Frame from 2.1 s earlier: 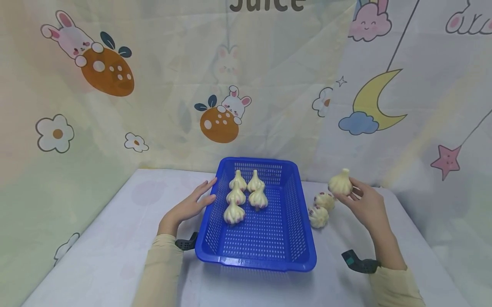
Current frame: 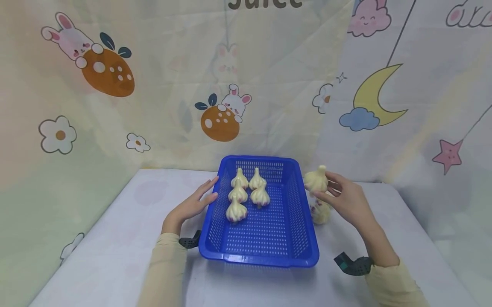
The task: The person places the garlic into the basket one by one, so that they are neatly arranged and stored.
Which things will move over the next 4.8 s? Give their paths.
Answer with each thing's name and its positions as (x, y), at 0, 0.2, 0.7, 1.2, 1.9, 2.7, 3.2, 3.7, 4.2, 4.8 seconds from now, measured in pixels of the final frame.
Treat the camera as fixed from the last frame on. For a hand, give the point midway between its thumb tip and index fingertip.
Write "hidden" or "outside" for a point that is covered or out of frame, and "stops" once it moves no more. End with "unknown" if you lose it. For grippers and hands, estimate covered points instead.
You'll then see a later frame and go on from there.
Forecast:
white garlic bulb: (316, 181) (310, 181) (291, 180) (273, 182) (261, 196) (259, 207) (259, 209) stops
right hand: (323, 183) (316, 182) (297, 182) (278, 185) (267, 202) (264, 213) stops

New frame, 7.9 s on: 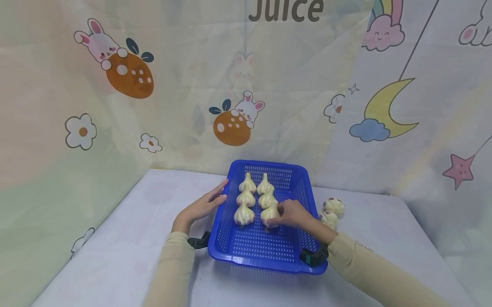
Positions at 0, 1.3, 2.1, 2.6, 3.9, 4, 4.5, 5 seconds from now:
right hand: (275, 223) (275, 224) (272, 223) (272, 220) (325, 175) (331, 175) (349, 185) (349, 191)

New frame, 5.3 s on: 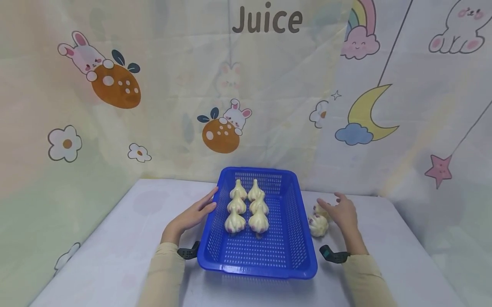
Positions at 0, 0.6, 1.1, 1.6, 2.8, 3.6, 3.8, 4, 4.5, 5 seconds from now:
white garlic bulb: (321, 211) (324, 210) (326, 209) (328, 209) (335, 210) (338, 212) (338, 214) (339, 214) (341, 212) (342, 208)
right hand: (331, 198) (326, 203) (328, 205) (331, 207) (339, 213) (344, 218) (345, 219) (346, 219) (347, 217) (348, 213)

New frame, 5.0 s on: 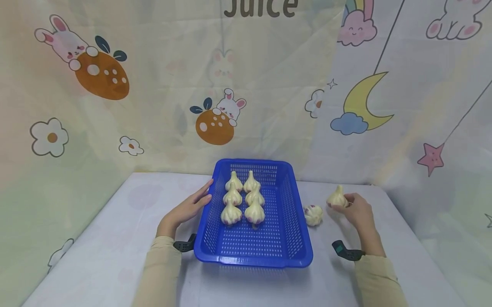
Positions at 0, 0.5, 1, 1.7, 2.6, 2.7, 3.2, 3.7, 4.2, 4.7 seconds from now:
white garlic bulb: (337, 199) (337, 194) (334, 189) (324, 186) (306, 189) (305, 190) (291, 196) (279, 201) (261, 212) (253, 220)
right hand: (343, 203) (342, 198) (340, 192) (331, 190) (313, 192) (311, 193) (297, 199) (284, 202) (267, 213) (255, 221)

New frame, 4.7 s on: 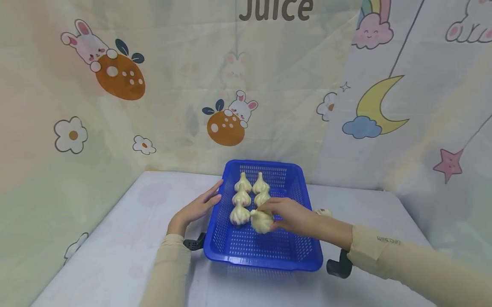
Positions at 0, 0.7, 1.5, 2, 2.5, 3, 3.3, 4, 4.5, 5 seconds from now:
white garlic bulb: (262, 221) (256, 223) (247, 228) (245, 233) (241, 234) (240, 235) (240, 236) (239, 234) (238, 232) (237, 231)
right hand: (265, 222) (258, 224) (254, 230) (251, 234) (247, 237) stops

